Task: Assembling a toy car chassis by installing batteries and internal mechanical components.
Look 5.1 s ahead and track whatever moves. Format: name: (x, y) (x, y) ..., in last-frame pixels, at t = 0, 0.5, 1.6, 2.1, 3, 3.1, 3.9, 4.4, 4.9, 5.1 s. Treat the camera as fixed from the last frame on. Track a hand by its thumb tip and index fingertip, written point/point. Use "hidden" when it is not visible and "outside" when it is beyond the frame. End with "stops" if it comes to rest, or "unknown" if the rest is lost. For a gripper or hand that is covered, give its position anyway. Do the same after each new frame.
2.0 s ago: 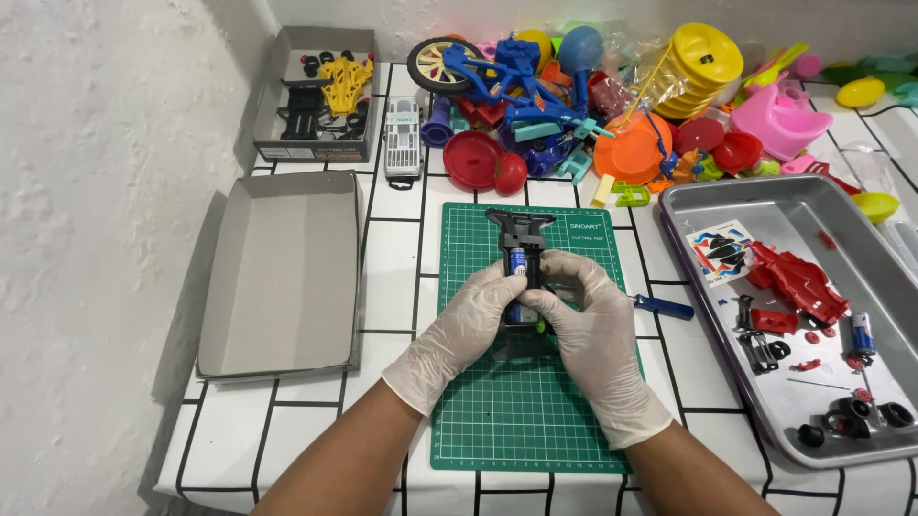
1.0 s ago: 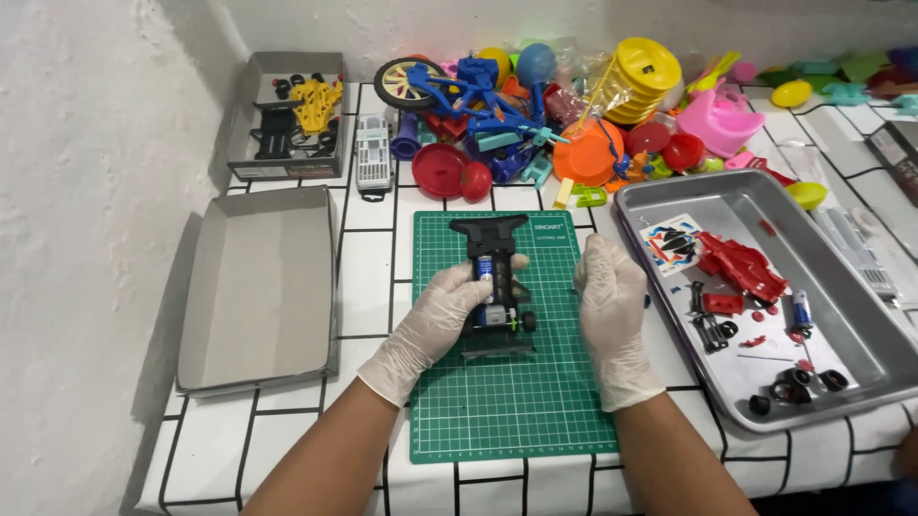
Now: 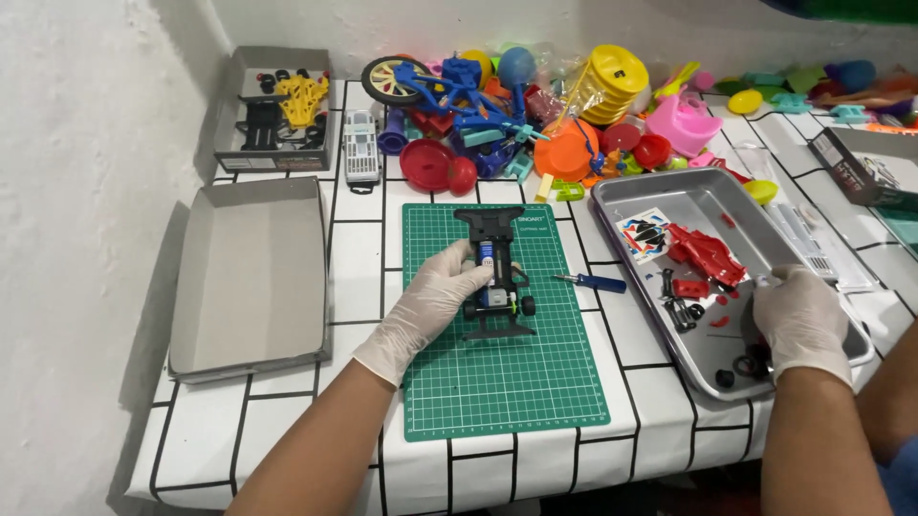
blue and white AA battery: (641, 232) (574, 201) (495, 249) (494, 248) (500, 261) (501, 262) (502, 271) stops
left hand: (494, 264)/(506, 250) (488, 256)/(500, 235) (501, 256)/(498, 230) (500, 255)/(498, 226) (510, 268)/(506, 240) (512, 266)/(509, 245) (516, 279)/(512, 267) stops
right hand: (764, 283)/(772, 274) (577, 204)/(589, 173) (490, 253)/(497, 229) (491, 254)/(500, 222) (489, 264)/(497, 235) (488, 267)/(495, 240) (504, 252)/(507, 253) stops

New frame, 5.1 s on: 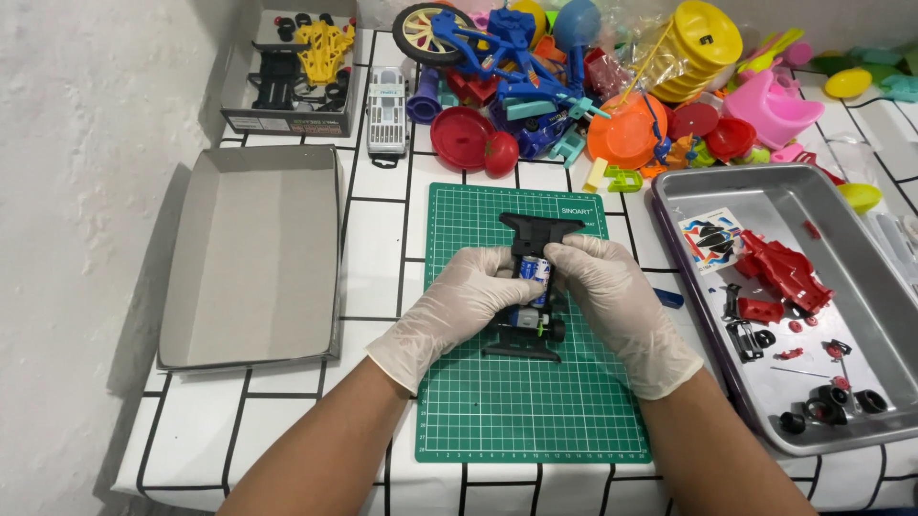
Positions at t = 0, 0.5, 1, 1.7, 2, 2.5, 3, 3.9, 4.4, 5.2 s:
black toy car chassis: (532, 285) (534, 287) (504, 247) (496, 240) (495, 240) (491, 239) (486, 235) (491, 236) (497, 239) (503, 242)
blue and white AA battery: (525, 277) (527, 277) (496, 238) (486, 232) (485, 232) (482, 230) (476, 228) (480, 234) (489, 239) (494, 245)
blue and white AA battery: (539, 280) (542, 280) (512, 236) (503, 229) (502, 229) (498, 227) (492, 225) (497, 231) (505, 237) (511, 241)
left hand: (557, 295)/(561, 281) (559, 293)/(558, 276) (534, 242)/(523, 225) (515, 232)/(509, 210) (512, 233)/(507, 214) (520, 227)/(510, 200) (500, 224)/(499, 201) (511, 232)/(510, 205) (517, 239)/(516, 212) (516, 242)/(515, 216)
right hand: (541, 252)/(544, 261) (541, 247)/(539, 250) (554, 257)/(559, 232) (537, 276)/(532, 254) (534, 278)/(526, 259) (529, 279)/(521, 259) (521, 297)/(511, 257) (535, 264)/(531, 230) (524, 269)/(503, 251) (528, 267)/(500, 249)

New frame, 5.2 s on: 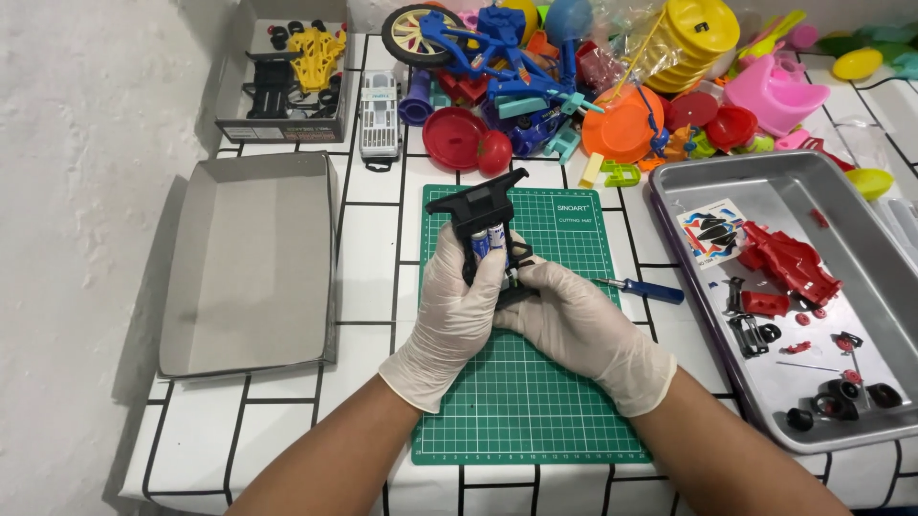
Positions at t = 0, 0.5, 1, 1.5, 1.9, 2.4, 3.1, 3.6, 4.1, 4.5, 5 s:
black toy car chassis: (489, 244) (489, 240) (491, 238) (482, 241) (490, 246) (493, 254) (516, 279) (519, 284) (519, 286) (498, 258) (483, 243)
blue and white AA battery: (480, 247) (480, 246) (482, 242) (471, 234) (480, 238) (482, 241) (508, 267) (513, 272) (513, 274) (489, 246) (472, 234)
blue and white AA battery: (498, 242) (496, 241) (498, 238) (487, 232) (497, 237) (498, 240) (525, 268) (528, 274) (529, 276) (506, 246) (488, 231)
left hand: (501, 243)/(500, 217) (502, 240)/(499, 219) (508, 240)/(507, 216) (503, 230)/(495, 203) (507, 238)/(502, 214) (513, 243)/(508, 222) (538, 272)/(538, 254) (540, 281)/(539, 271) (540, 282)/(538, 275) (525, 250)/(520, 246) (512, 230)/(506, 224)
right hand: (516, 268)/(488, 251) (514, 272)/(490, 248) (514, 270)/(499, 254) (519, 265)/(514, 253) (508, 272)/(515, 255) (545, 231)/(532, 229) (542, 234)/(529, 228) (528, 239)/(522, 242) (530, 245)/(521, 245) (543, 248)/(535, 230) (522, 288)/(527, 258)

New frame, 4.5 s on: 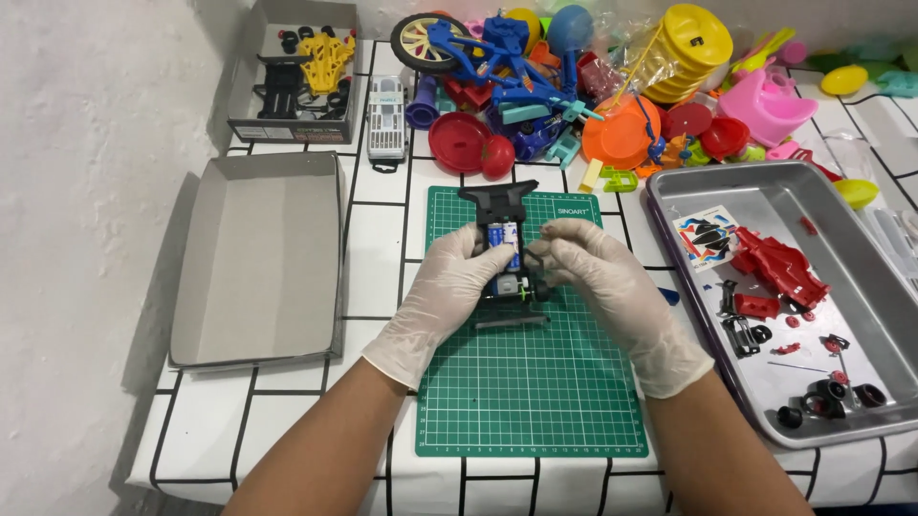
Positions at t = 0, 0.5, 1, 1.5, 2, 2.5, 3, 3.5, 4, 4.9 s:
black toy car chassis: (505, 255) (490, 241) (489, 242) (494, 240) (532, 279) (504, 248) (490, 238) stops
blue and white AA battery: (496, 244) (479, 232) (477, 232) (484, 231) (525, 266) (496, 238) (479, 231) (481, 230) (478, 229) (485, 233)
blue and white AA battery: (512, 244) (495, 229) (494, 229) (501, 229) (541, 270) (511, 238) (496, 227) (498, 226) (493, 225) (501, 229)
left hand: (531, 248)/(526, 244) (519, 228)/(512, 223) (518, 229)/(509, 223) (513, 230)/(507, 221) (557, 279)/(553, 264) (528, 243)/(518, 229) (505, 223)/(499, 217) (511, 237)/(497, 214) (504, 236)/(490, 213) (517, 246)/(491, 208)
right hand: (547, 247)/(539, 229) (526, 286)/(532, 257) (527, 286)/(534, 261) (535, 276)/(543, 238) (558, 237)/(537, 227) (558, 244)/(547, 229) (527, 274)/(536, 248) (543, 274)/(534, 253) (535, 277)/(520, 257) (524, 276)/(528, 256)

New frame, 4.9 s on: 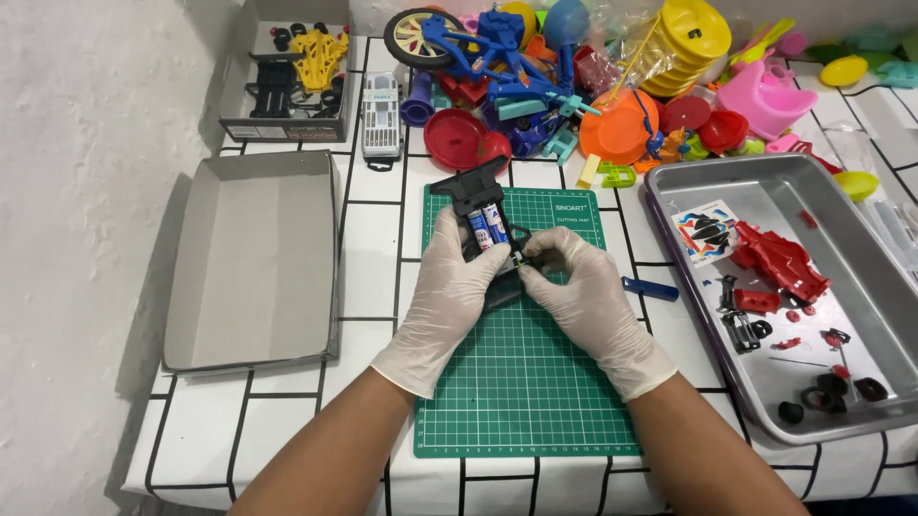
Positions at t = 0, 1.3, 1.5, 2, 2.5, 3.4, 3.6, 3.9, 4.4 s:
black toy car chassis: (488, 236) (491, 246) (519, 275) (519, 280) (522, 285) (525, 282) (515, 269) (476, 238) (486, 242)
blue and white AA battery: (480, 231) (479, 236) (513, 266) (513, 270) (513, 274) (517, 270) (506, 262) (461, 232) (469, 242)
blue and white AA battery: (496, 226) (496, 233) (528, 267) (528, 272) (529, 275) (534, 272) (523, 262) (479, 227) (487, 233)
left hand: (513, 244)/(486, 206) (515, 244)/(495, 213) (548, 263)/(539, 247) (544, 270)/(540, 260) (550, 273)/(545, 270) (554, 269)/(552, 259) (545, 258)/(541, 245) (496, 216)/(484, 200) (500, 231)/(487, 204)
right hand: (520, 274)/(525, 254) (554, 239)/(545, 220) (547, 229)/(538, 215) (535, 233)/(521, 238) (531, 243)/(522, 247) (535, 238)/(521, 233) (544, 230)/(530, 226) (530, 250)/(527, 229) (525, 259)/(522, 242)

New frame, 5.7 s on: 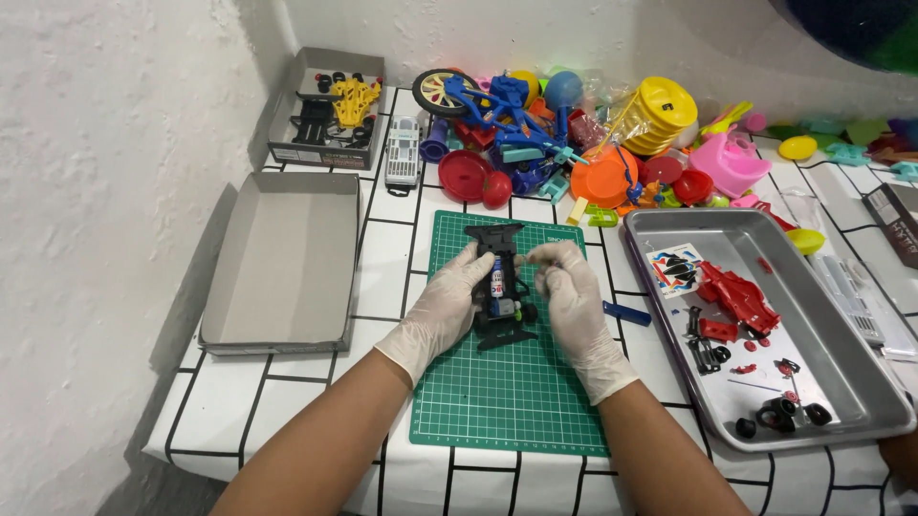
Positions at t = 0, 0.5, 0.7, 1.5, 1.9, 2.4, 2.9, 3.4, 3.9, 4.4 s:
black toy car chassis: (499, 285) (500, 287) (499, 283) (502, 286) (502, 283) (490, 267) (483, 252) (486, 251) (484, 250) (496, 242)
blue and white AA battery: (498, 277) (508, 266) (548, 254) (744, 335) (741, 334) stops
left hand: (499, 260)/(501, 239) (506, 246)/(504, 225) (500, 248)/(496, 229) (496, 252)/(513, 245) (495, 249)/(517, 245) (512, 227)/(503, 220) (496, 237)/(489, 211) (517, 271)/(507, 235) (516, 270)/(506, 239) (509, 262)/(504, 221)
right hand: (556, 274)/(529, 261) (505, 276)/(513, 274) (540, 271)/(550, 268) (753, 347)/(738, 316) (637, 294)/(651, 258) (517, 263)/(521, 230) (505, 282)/(513, 244) (515, 271)/(517, 246) (508, 280)/(509, 243) (510, 272)/(506, 247)

